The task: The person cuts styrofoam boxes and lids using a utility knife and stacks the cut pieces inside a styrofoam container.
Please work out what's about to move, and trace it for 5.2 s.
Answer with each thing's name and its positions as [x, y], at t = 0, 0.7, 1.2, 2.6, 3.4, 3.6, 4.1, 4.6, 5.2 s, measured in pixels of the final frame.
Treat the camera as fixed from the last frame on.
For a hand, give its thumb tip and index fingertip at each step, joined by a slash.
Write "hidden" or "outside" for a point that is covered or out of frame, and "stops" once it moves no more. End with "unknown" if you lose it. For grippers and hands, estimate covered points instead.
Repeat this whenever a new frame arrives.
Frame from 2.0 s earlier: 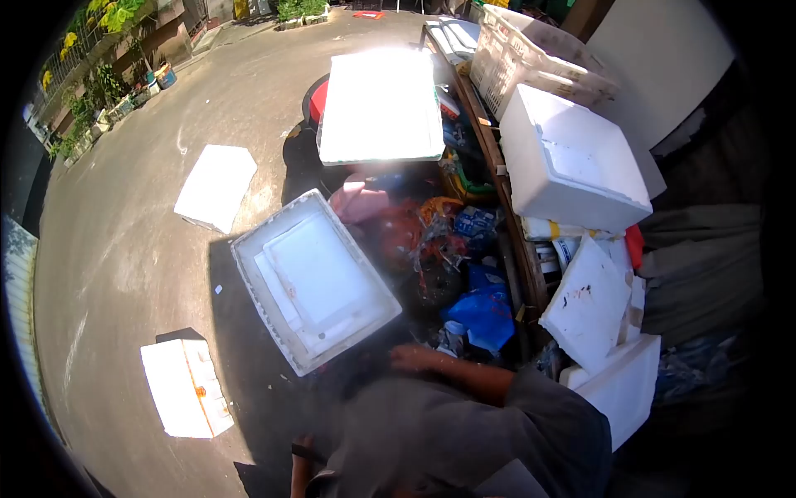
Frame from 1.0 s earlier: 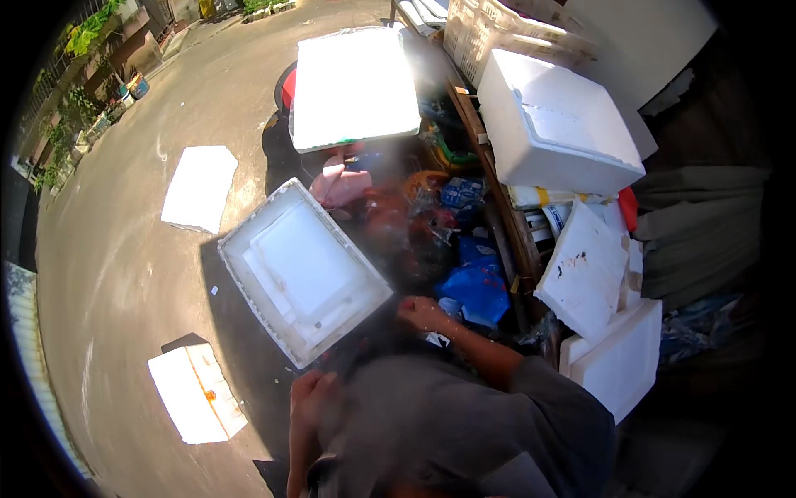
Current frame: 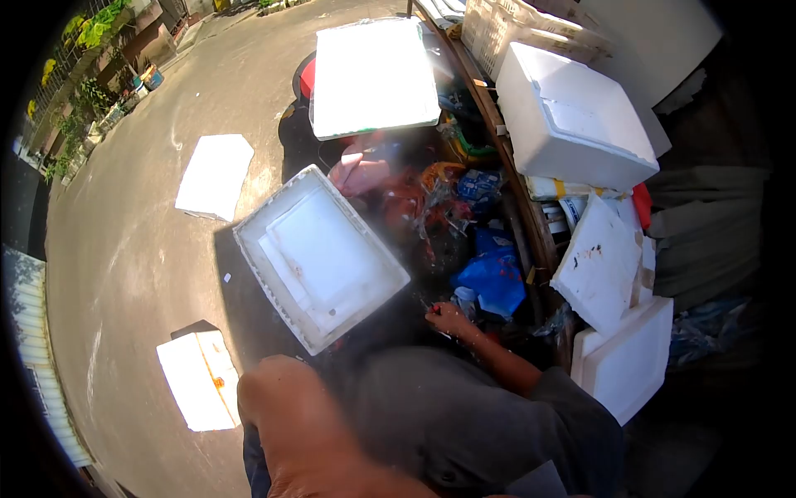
red and black utility knife: [432, 309] [439, 304] [431, 295] [378, 282] [441, 308] [467, 341] [499, 405] [452, 463] [462, 456]
left hand: outside outside [298, 360]/[323, 348] [420, 409]/[424, 405] [301, 378]/[307, 378] [278, 329]/[282, 332] [438, 313]/[433, 315] [478, 330]/[468, 330] [557, 279]/[543, 276]
right hand: [427, 317]/[432, 315] [429, 312]/[432, 312] [424, 305]/[425, 304] [370, 291]/[373, 287] [432, 315]/[437, 318] [458, 346]/[462, 347] [493, 400]/[487, 405] [460, 458]/[455, 456] [474, 457]/[465, 457]

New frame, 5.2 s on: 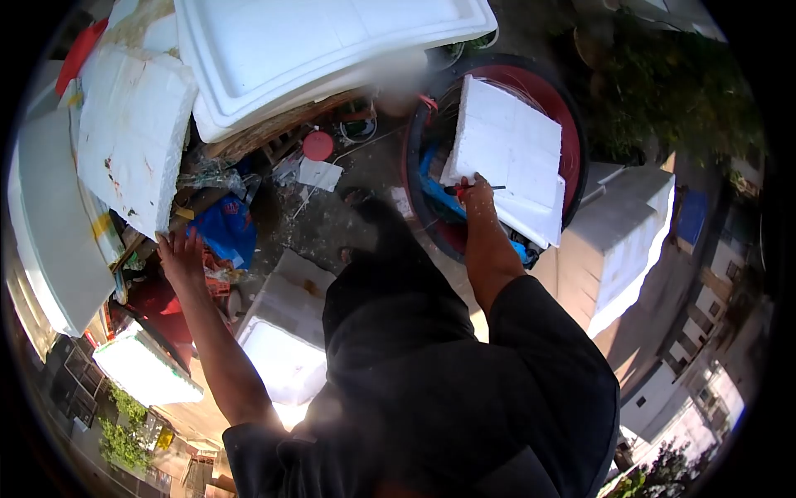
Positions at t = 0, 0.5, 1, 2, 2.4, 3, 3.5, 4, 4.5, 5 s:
red and black utility knife: [473, 188] [487, 198] [543, 148] [239, 357] [265, 323] [378, 287] [482, 248] [498, 224] [503, 227] [509, 258]
flat square styrofoam sheet: [507, 152] [515, 153] [586, 55] [282, 362] [280, 370] [187, 336] [116, 230] [130, 169] stops
rectangular styrofoam lid piece: hidden hidden [498, 184] [498, 184] [498, 184] [498, 184] [498, 184] [512, 182] [513, 183] [517, 195]
left hand: [157, 237]/[172, 228] [145, 234]/[153, 220] [207, 286]/[217, 271] [326, 385]/[330, 377] [320, 392]/[325, 383] [249, 392]/[248, 378] [159, 324]/[165, 304] [146, 268]/[150, 254] [184, 295]/[197, 272] [381, 249]/[386, 245]
right hand: [476, 173]/[476, 179] [498, 181]/[493, 186] [530, 146]/[543, 128] [250, 361]/[248, 353] [278, 328]/[277, 320] [321, 320]/[331, 309] [480, 234]/[477, 238] [509, 207]/[502, 213] [517, 211]/[511, 215] [518, 243]/[510, 244]

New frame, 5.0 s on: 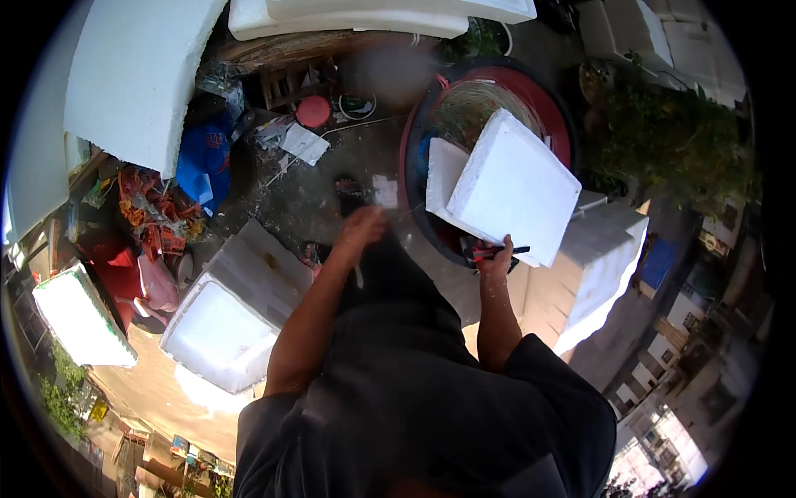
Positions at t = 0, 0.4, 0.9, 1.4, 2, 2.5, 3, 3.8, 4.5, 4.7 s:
red and black utility knife: [496, 251] [497, 275] [456, 289] [364, 285] [293, 332] [310, 310] [305, 315] [220, 340] [179, 341] [176, 323]
rectangular styrofoam lid piece: [515, 187] [526, 196] [453, 207] [296, 234] [230, 287] [249, 263] [248, 265] [216, 333] [221, 354] [218, 346]
rimmed styrofoam lid piece: [444, 177] [444, 177] [370, 191] [276, 277] [238, 349] [224, 345] [226, 333] [209, 362] hidden hidden
left hand: [373, 209]/[376, 209] [360, 220]/[353, 211] [350, 269]/[348, 247] [279, 345]/[267, 326] [239, 395]/[234, 386] [212, 389]/[217, 396] [250, 356]/[257, 349] [251, 375]/[253, 363] [250, 372]/[250, 368] [246, 365]/[247, 363]
right hand: [508, 237]/[499, 238] [509, 259]/[501, 261] [460, 267]/[454, 278] [344, 275]/[351, 279] [275, 324]/[281, 327] [295, 305]/[303, 305] [291, 308]/[300, 312] [224, 344]/[226, 339] [188, 345]/[184, 337] [185, 329]/[180, 320]

